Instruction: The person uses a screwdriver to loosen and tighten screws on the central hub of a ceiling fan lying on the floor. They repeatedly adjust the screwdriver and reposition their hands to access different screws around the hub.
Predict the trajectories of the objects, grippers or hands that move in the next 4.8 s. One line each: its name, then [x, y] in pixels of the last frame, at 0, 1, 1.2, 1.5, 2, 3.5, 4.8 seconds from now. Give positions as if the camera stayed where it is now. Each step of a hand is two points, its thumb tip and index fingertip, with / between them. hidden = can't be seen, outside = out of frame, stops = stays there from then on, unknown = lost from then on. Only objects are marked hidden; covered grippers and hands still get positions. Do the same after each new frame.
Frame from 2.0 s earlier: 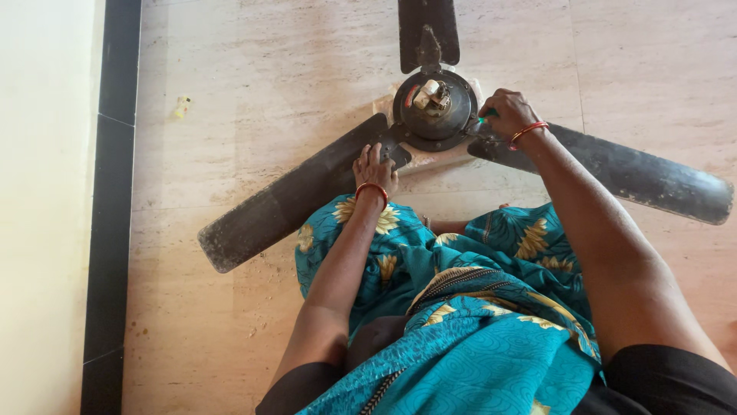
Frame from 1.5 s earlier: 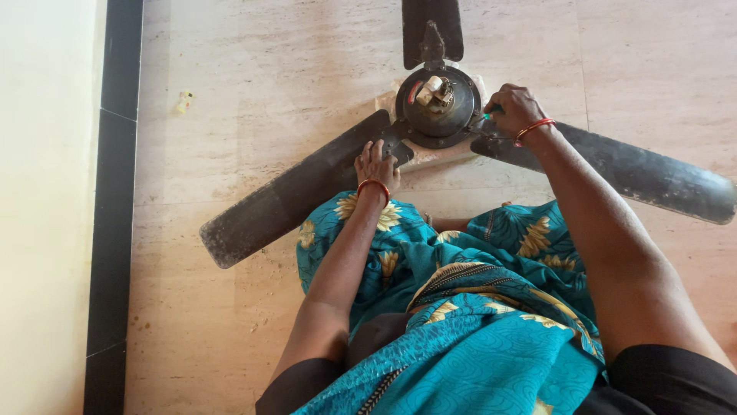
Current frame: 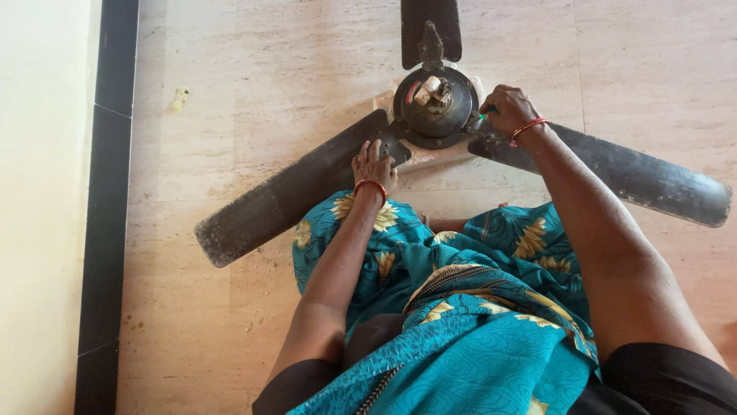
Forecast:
green-handled screwdriver: [483, 115] [470, 116] [468, 120] [473, 118] [487, 114] [491, 108] [511, 96]
left hand: [393, 172]/[391, 162] [394, 172]/[391, 163] [394, 172]/[391, 163] [395, 173]/[393, 164] [394, 174]/[392, 164] [394, 176]/[392, 160] [397, 180]/[400, 147]
right hand: [492, 114]/[483, 111] [469, 115]/[468, 111] [464, 116]/[463, 115] [475, 109]/[476, 107] [480, 117]/[486, 114] [499, 106]/[491, 101] [513, 95]/[522, 84]

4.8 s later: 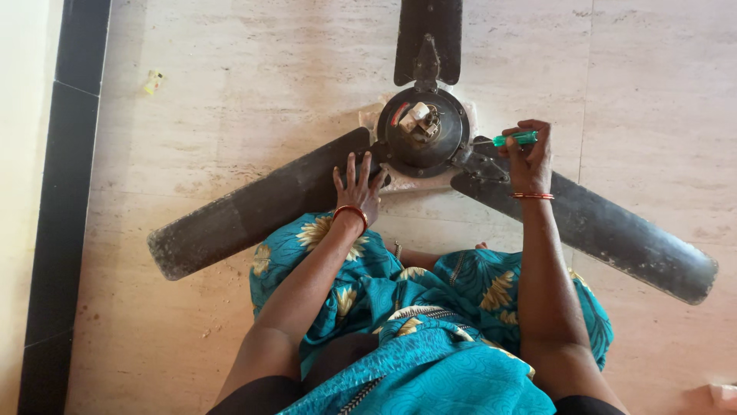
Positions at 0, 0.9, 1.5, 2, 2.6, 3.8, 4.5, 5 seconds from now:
green-handled screwdriver: [507, 139] [490, 144] [481, 140] [480, 150] [462, 89] [444, 86] [454, 87] [455, 81]
right hand: [509, 139]/[521, 128] [494, 144]/[498, 134] [476, 140]/[481, 135] [479, 151]/[484, 144] [465, 92]/[462, 81] [445, 90]/[447, 85] [454, 81]/[460, 75] [444, 92]/[450, 84]

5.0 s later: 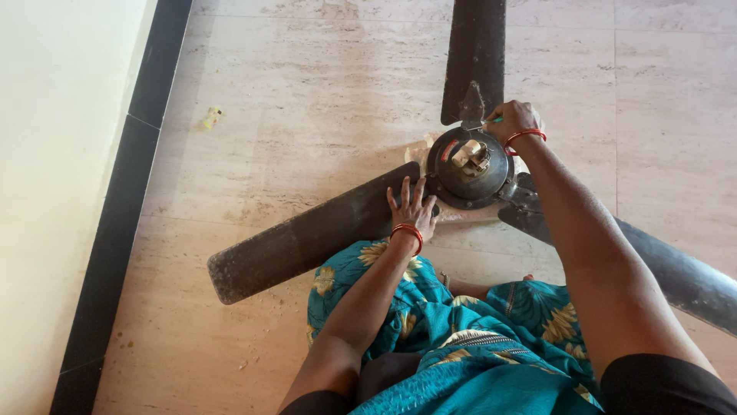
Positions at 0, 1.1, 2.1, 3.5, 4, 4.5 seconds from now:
green-handled screwdriver: [495, 119] [481, 121] [477, 122] [514, 256] [517, 244] [521, 222]
left hand: [433, 222]/[432, 196] [434, 220]/[432, 196] [433, 218]/[432, 192] [475, 285]/[459, 279] [479, 304]/[466, 292] [466, 249]/[460, 229]
right hand: [485, 129]/[490, 121] [486, 123]/[476, 119] [479, 124]/[475, 119] [513, 261]/[514, 250] [513, 247]/[518, 233] [517, 229]/[523, 225]

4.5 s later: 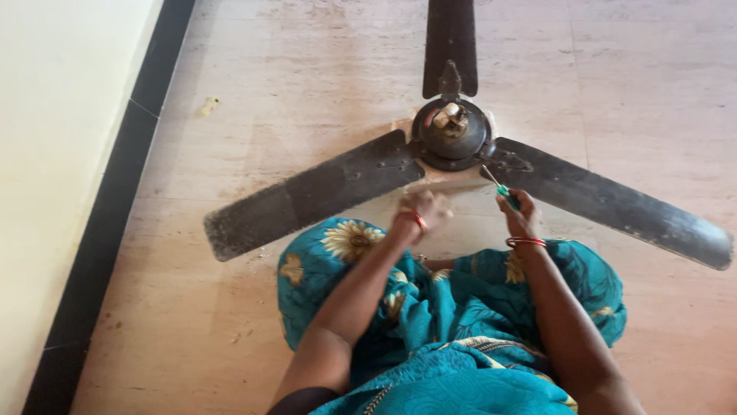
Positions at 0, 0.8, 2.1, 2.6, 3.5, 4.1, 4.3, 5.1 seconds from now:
green-handled screwdriver: [502, 190] [478, 110] [519, 158] [504, 178] [526, 166] [485, 137] [474, 130] [452, 131]
black three-blade ceiling fan: [451, 133] [452, 134] [455, 138] [460, 150] [462, 146] [461, 133] stops
left hand: [453, 214]/[446, 198] [433, 121]/[413, 121] [426, 195]/[409, 167] [421, 213]/[402, 201] [430, 202]/[420, 186] [422, 173]/[418, 157] [421, 175]/[423, 155] [417, 179]/[425, 157]
right hand: [499, 197]/[504, 194] [477, 115]/[488, 118] [516, 164]/[525, 159] [504, 187]/[511, 174] [531, 161]/[550, 148] [487, 132]/[495, 117] [478, 131]/[483, 114] [453, 126]/[459, 117]

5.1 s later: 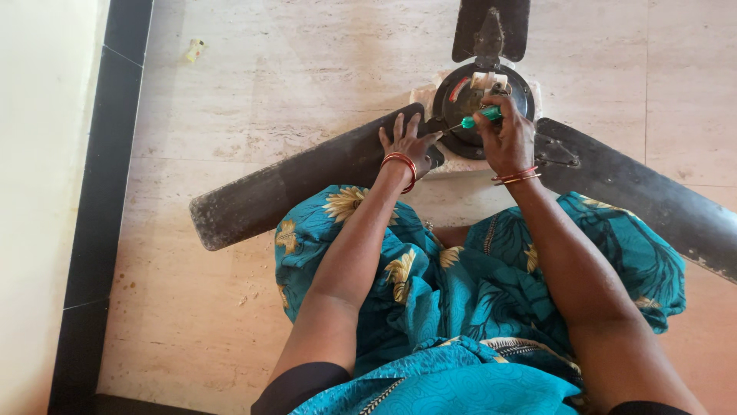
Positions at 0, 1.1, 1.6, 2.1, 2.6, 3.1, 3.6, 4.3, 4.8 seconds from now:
green-handled screwdriver: [473, 120] [450, 115] [450, 115] [458, 113] [449, 113] [436, 112] [448, 112] [448, 121] [457, 122]
left hand: [426, 163]/[439, 133] [428, 161]/[440, 130] [431, 162]/[440, 128] [430, 158]/[440, 126] [431, 149]/[432, 116] [446, 133]/[449, 116] [444, 129]/[448, 113] [430, 135]/[429, 122] [429, 137]/[429, 124]
right hand: [476, 113]/[486, 101] [444, 114]/[457, 111] [448, 127]/[448, 115] [464, 116]/[455, 95] [456, 119]/[452, 116] [439, 114]/[437, 99] [450, 119]/[454, 94] [456, 113]/[452, 98] [455, 115]/[468, 116]

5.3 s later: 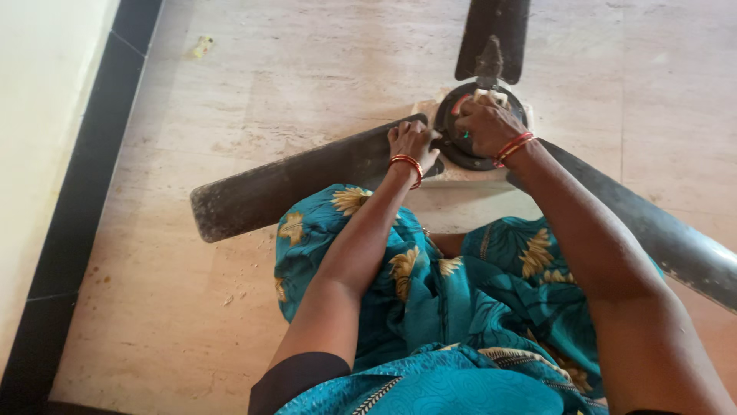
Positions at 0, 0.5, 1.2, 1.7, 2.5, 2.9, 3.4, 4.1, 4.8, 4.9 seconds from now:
green-handled screwdriver: [465, 134] [460, 137] [471, 132] [488, 132] [469, 131] stops
left hand: [437, 152]/[438, 137] [431, 155]/[440, 142] [425, 152]/[441, 140] [425, 155]/[441, 140] stops
right hand: [474, 137]/[460, 135] [471, 140]/[461, 133] [470, 133]/[474, 125] [497, 128]/[513, 111] [476, 134]/[480, 119] [479, 132]/[481, 120] [470, 133]/[467, 117] [474, 135]/[470, 120] [464, 129]/[470, 126] [463, 128]/[470, 116]

